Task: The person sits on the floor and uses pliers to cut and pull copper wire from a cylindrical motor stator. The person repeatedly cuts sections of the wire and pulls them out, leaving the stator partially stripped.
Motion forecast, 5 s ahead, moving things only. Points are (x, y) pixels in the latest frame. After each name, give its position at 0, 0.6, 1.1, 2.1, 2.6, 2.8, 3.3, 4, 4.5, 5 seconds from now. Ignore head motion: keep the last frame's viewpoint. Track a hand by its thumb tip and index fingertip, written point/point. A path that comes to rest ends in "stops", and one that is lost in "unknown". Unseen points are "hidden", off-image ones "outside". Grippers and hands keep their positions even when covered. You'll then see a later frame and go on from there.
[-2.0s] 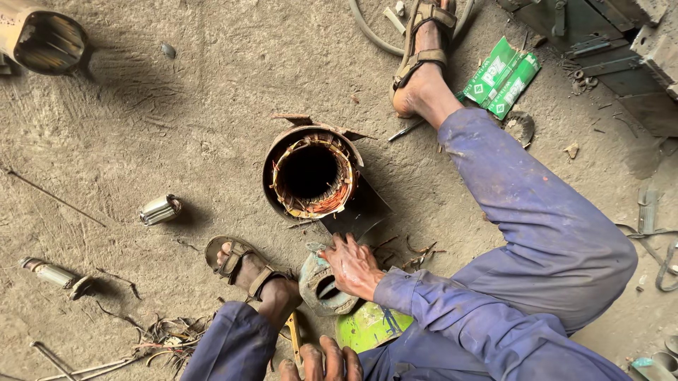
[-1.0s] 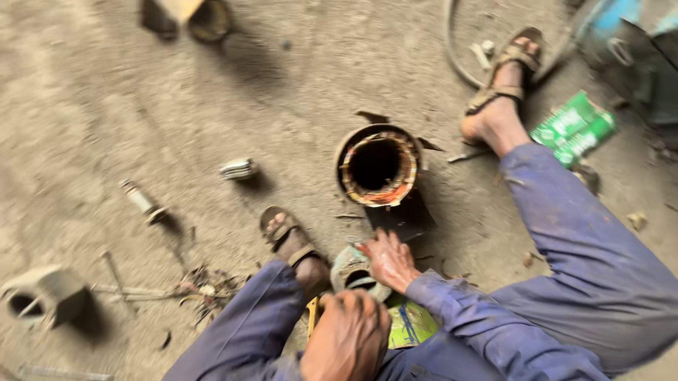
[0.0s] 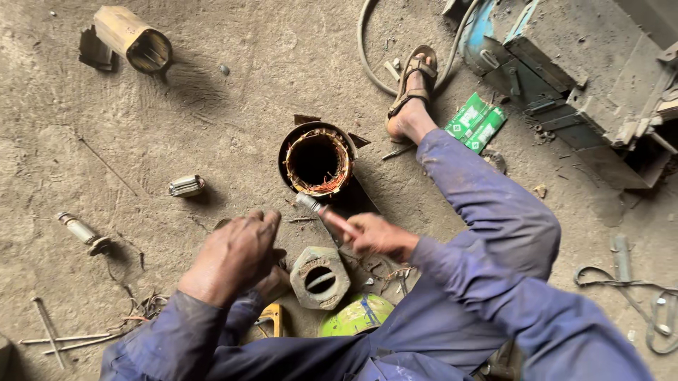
red-handled pliers: (328, 216) (327, 177) (327, 171) (352, 183) (351, 182) (406, 146) (365, 163) (344, 171) (345, 144) (343, 159)
left hand: (279, 253)/(270, 225) (314, 272)/(307, 264) (313, 279)/(312, 264) (313, 272)/(311, 258) (309, 280)/(318, 255) (303, 274)/(309, 252) (328, 170)/(321, 144) (312, 155)/(307, 159) (313, 161)/(314, 159) (311, 165)/(312, 163)
right hand: (355, 252)/(348, 241) (343, 200)/(334, 187) (342, 185)/(331, 170) (360, 214)/(355, 206) (358, 216)/(357, 206) (406, 197)/(386, 150) (376, 202)/(375, 194) (356, 195)/(354, 193) (357, 146)/(356, 149) (353, 175)/(364, 167)

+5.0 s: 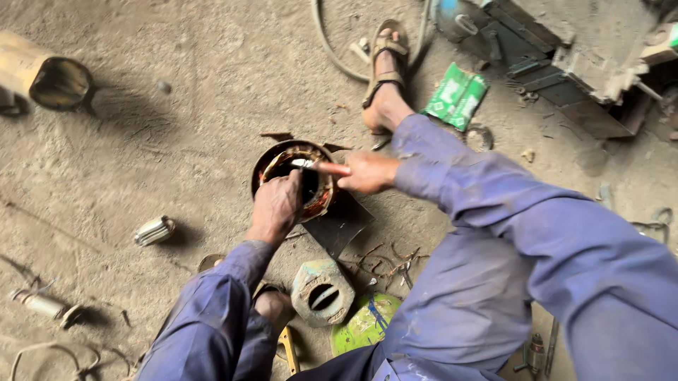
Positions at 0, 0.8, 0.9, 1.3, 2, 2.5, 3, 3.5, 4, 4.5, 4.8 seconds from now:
red-handled pliers: (326, 167) (336, 165) (337, 166) (341, 168) (341, 170) (354, 177) (331, 220) (301, 211) (290, 202) stops
left hand: (293, 184)/(293, 182) (294, 185)/(296, 185) (294, 184)/(296, 186) (296, 185)/(297, 186) (295, 186)/(296, 187) (281, 176)/(285, 172) (262, 158)/(266, 167) (254, 159)/(258, 164) (252, 168)/(254, 173) (255, 169)/(257, 174) (256, 164)/(257, 172)
right hand: (340, 184)/(350, 171) (354, 178)/(363, 182) (357, 178)/(363, 182) (373, 174)/(365, 169) (369, 182)/(354, 174) (368, 196)/(371, 197) (345, 245)/(336, 237) (319, 233)/(302, 206) (309, 214)/(291, 194) (310, 212)/(289, 206) (311, 209)/(289, 205)

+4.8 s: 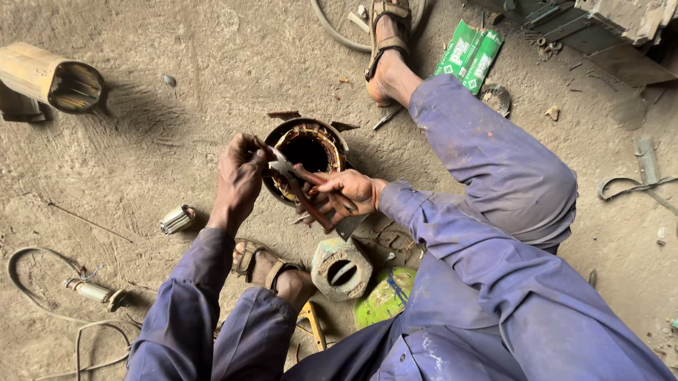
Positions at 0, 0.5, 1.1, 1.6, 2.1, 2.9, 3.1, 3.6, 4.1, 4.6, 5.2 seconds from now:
red-handled pliers: (301, 183) (298, 185) (295, 178) (323, 153) (491, 108) (469, 113) (472, 124) (367, 137) (353, 121) (366, 115) (350, 128)
short piece of copper wire: (262, 146) (259, 146) (208, 119) (235, 142) hidden hidden hidden hidden hidden hidden hidden
left hand: (260, 148)/(263, 156) (260, 149)/(261, 154) (219, 129)/(223, 129) (229, 154)/(237, 153) (324, 241)/(329, 230) (354, 323)/(352, 290) (356, 334)/(352, 304) (369, 327)/(363, 303) (329, 262)/(331, 253) (298, 158)/(303, 126) (292, 173)/(296, 144)
right hand: (319, 189)/(299, 186) (314, 194)/(296, 181) (308, 202)/(308, 197) (353, 201)/(331, 170) (493, 143)/(484, 102) (500, 169)/(473, 117) (503, 180)/(466, 113) (397, 168)/(380, 150) (376, 154)/(366, 138) (389, 158)/(381, 141) (371, 166)/(357, 146)

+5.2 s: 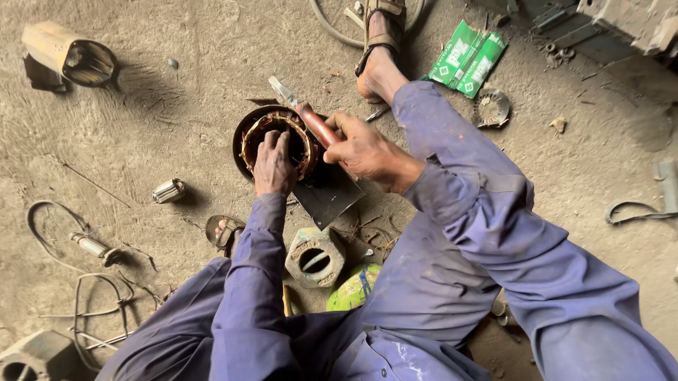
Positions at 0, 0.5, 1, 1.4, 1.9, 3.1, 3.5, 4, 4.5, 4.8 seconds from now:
red-handled pliers: (310, 117) (321, 156) (319, 152) (281, 211) (340, 166) (325, 164) (320, 166) stops
left hand: (276, 159)/(282, 132) (254, 150)/(235, 144) (247, 147)/(245, 144) (250, 142)/(252, 139) (250, 144)/(255, 143) (299, 124)/(284, 120) (289, 124)/(278, 122) (290, 126)/(280, 123) stops
right hand: (326, 156)/(319, 136) (331, 174)/(330, 165) (326, 170)/(326, 162) (299, 241)/(302, 221) (351, 199)/(349, 179) (338, 186)/(336, 177) (331, 191)/(327, 182) stops

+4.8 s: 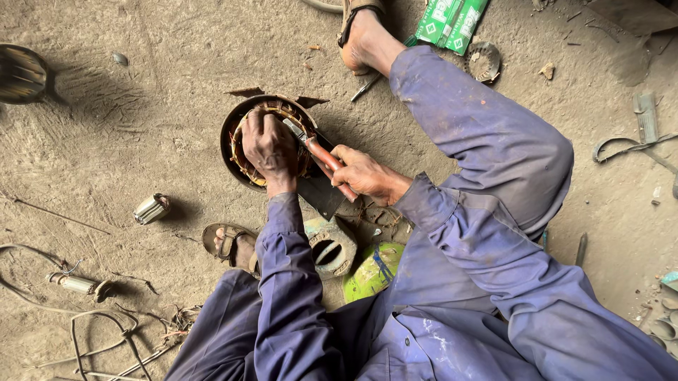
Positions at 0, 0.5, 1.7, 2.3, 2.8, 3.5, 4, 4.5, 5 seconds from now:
red-handled pliers: (318, 153) (317, 153) (308, 151) (306, 144) (296, 140) (325, 139) (308, 150) (305, 148) (304, 142)
left hand: (278, 117)/(268, 113) (279, 120)/(270, 116) (276, 131)/(270, 125) (275, 134)/(271, 127) (233, 132)/(213, 123) (231, 129)/(217, 123) (232, 128)/(222, 128) (236, 129)/(230, 132) (235, 129)/(230, 132)
right hand: (335, 181)/(329, 170) (335, 181)/(330, 171) (322, 171)/(316, 164) (322, 159)/(310, 150) (312, 171)/(303, 144) (340, 190)/(335, 171) (328, 170)/(319, 161) (324, 161)/(307, 149) (324, 161)/(310, 151)

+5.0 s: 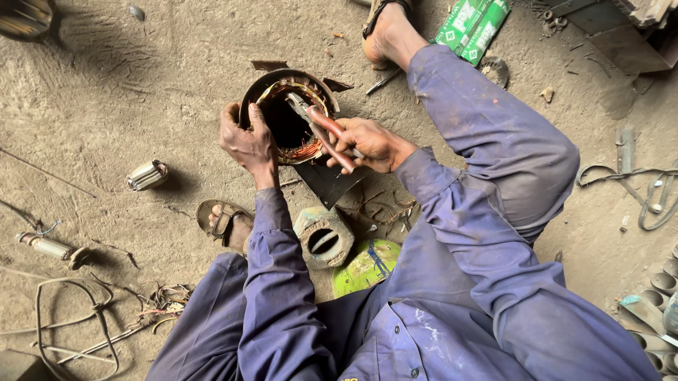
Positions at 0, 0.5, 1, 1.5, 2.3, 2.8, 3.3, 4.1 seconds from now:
red-handled pliers: (321, 126) (308, 176) (313, 142) (311, 129) (314, 131) (311, 126) (307, 133) (310, 137)
left hand: (248, 104)/(242, 107) (240, 103)/(240, 105) (240, 103)/(240, 108) (244, 104)/(243, 109) (269, 121)/(277, 102) (281, 122)/(282, 112) (247, 108)/(242, 99) (271, 108)/(269, 110)
right hand: (339, 146)/(325, 136) (333, 196)/(319, 175) (334, 171)/(321, 158) (329, 157)/(317, 144) (334, 157)/(320, 150) (323, 151)/(318, 146) (325, 173)/(315, 150) (333, 168)/(322, 159)

